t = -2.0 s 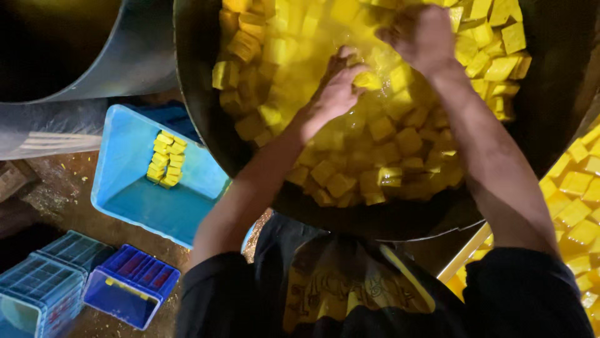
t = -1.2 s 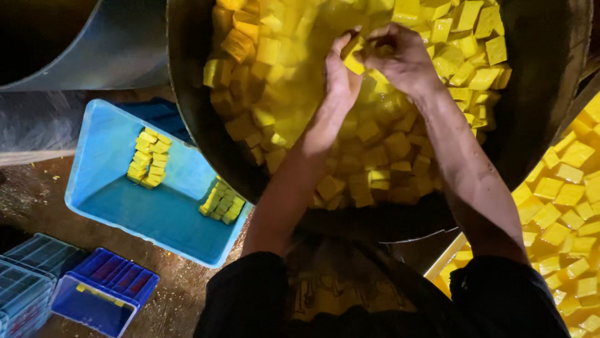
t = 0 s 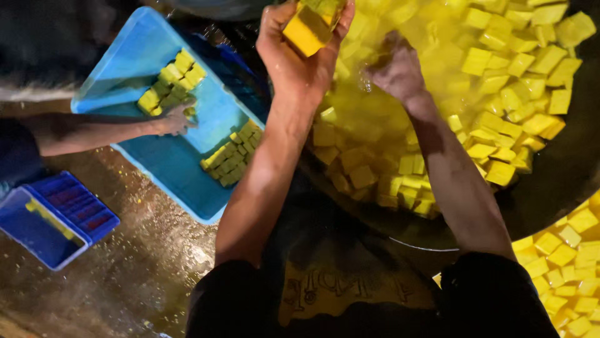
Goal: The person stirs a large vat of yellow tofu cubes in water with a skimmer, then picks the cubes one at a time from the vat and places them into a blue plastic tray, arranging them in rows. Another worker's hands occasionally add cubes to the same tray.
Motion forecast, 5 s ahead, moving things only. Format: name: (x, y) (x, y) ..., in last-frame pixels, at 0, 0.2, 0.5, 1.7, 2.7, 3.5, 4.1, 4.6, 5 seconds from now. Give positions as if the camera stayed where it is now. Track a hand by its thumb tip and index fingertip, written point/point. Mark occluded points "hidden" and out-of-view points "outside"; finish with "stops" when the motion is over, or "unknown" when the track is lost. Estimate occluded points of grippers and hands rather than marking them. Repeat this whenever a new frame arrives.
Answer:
stack of yellow tofu cubes: (312, 24) (272, 40) (241, 77) (243, 144) hidden hidden hidden hidden hidden
stack of yellow tofu cubes: hidden hidden hidden hidden hidden (357, 66) (395, 70) (349, 56) (299, 41)
left hand: (289, 7)/outside (245, 23)/(259, 3) (220, 76)/(230, 53) (213, 167)/(226, 165) (342, 165)/(344, 163) (366, 67)/(372, 50) (389, 43)/(405, 38) unknown
right hand: (367, 68)/(373, 51) (368, 64)/(376, 39) (345, 94)/(345, 78) (226, 130)/(231, 105) (377, 146)/(374, 133) (382, 46)/(391, 31) (409, 60)/(419, 43) (389, 118)/(389, 97) (325, 87)/(328, 84)

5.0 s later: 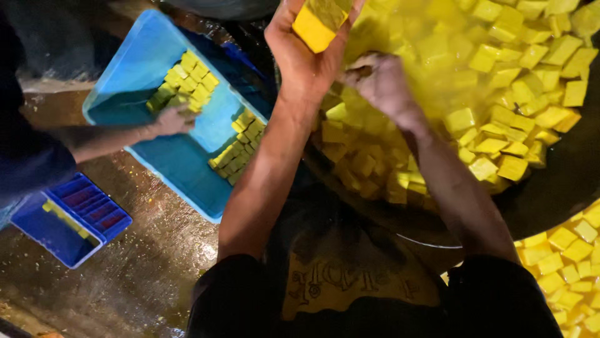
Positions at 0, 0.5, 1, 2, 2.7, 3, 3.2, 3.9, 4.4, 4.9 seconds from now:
stack of yellow tofu cubes: (321, 21) (263, 75) (235, 138) (215, 150) hidden hidden hidden hidden hidden hidden
stack of yellow tofu cubes: hidden hidden hidden hidden hidden hidden hidden (438, 45) (410, 26) (359, 12)
left hand: outside (243, 75)/(251, 46) (232, 126)/(248, 107) (237, 145)/(232, 148) (371, 134)/(378, 122) (385, 113)/(392, 97) (401, 80)/(409, 62) (431, 18)/(450, 15) outside outside
right hand: (346, 74)/(348, 70) (320, 120)/(319, 97) (211, 164)/(193, 127) (224, 153)/(224, 135) (404, 133)/(403, 126) (437, 78)/(444, 67) (433, 61)/(428, 43) (442, 55)/(454, 38) (424, 113)/(435, 90) (376, 71)/(388, 61)

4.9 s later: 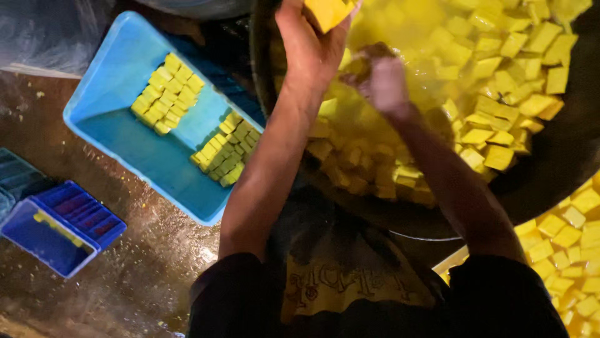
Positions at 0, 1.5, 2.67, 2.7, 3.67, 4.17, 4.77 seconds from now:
stack of yellow tofu cubes: (329, 11) (214, 129) hidden hidden hidden hidden hidden
left hand: outside (200, 148)/(215, 136) (343, 145)/(350, 140) (347, 151)/(354, 147) (376, 79)/(377, 62) (375, 18)/(393, 12) (369, 15)/(384, 16)
right hand: (353, 67)/(363, 57) (202, 130)/(204, 126) (371, 147)/(375, 129) (376, 149)/(380, 131) unknown

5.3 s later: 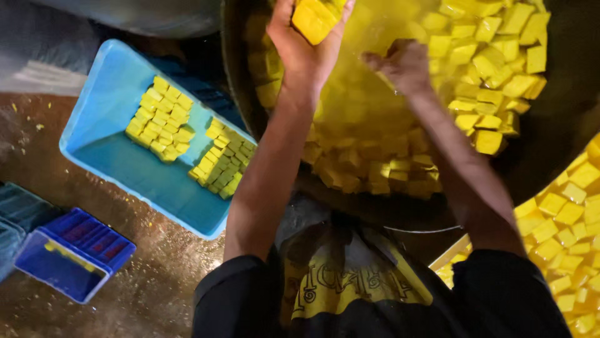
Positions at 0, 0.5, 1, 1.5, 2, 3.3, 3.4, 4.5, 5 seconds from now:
stack of yellow tofu cubes: (296, 58) (199, 88) (225, 143) (208, 148) hidden hidden hidden hidden hidden
right hand: (366, 58)/(387, 52) (334, 90)/(327, 65) (206, 157)/(189, 122) (190, 155)/(194, 147) (211, 147)/(212, 145) (401, 106)/(392, 102) (400, 92)/(389, 86) (385, 43)/(392, 30) (371, 90)/(368, 78)

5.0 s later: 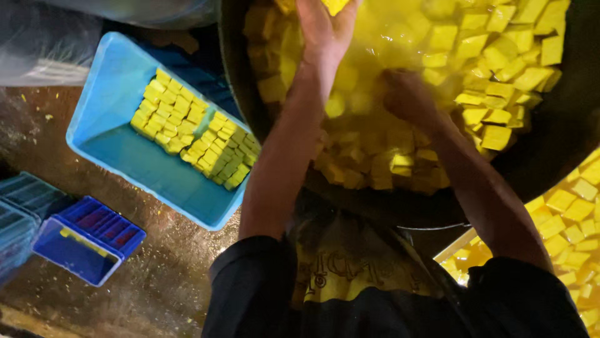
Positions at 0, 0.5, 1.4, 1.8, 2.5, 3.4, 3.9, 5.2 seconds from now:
stack of yellow tofu cubes: hidden hidden (246, 140) (223, 95) (245, 106) hidden hidden hidden
right hand: (383, 81)/(380, 68) (341, 106)/(347, 95) (227, 148)/(224, 135) (216, 103)/(228, 92) (216, 95)/(213, 79) (389, 156)/(389, 153) (390, 132)/(380, 125) (422, 29)/(438, 2)

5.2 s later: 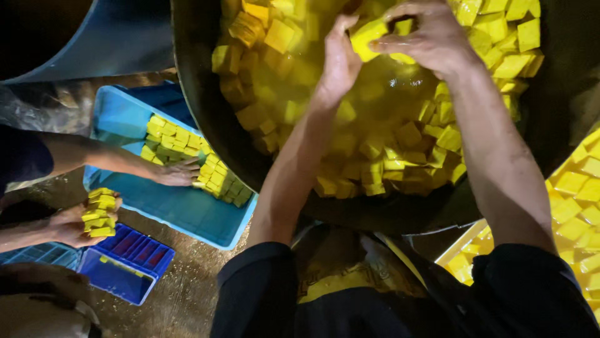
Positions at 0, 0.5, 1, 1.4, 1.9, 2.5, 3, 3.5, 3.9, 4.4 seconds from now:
stack of yellow tofu cubes: (371, 38) (348, 25) (282, 29) (221, 92) (245, 152) (248, 183) (251, 186) hidden hidden hidden
left hand: (355, 7)/(371, 7) (323, 5)/outside (248, 20)/(259, 8) (174, 118)/(170, 71) (212, 157)/(211, 134) (207, 209)/(218, 188) (200, 239)/(202, 227) (244, 171)/(236, 159) (349, 88)/(355, 79) (391, 60)/(387, 39)
right hand: (373, 47)/(384, 19) (381, 40)/(378, 14) (331, 80)/(341, 71) (295, 67)/(299, 59) (235, 196)/(224, 182) (226, 203)/(228, 192) (253, 193)/(248, 180) (306, 204)/(298, 182) (352, 141)/(351, 118) (390, 6)/(389, 9)

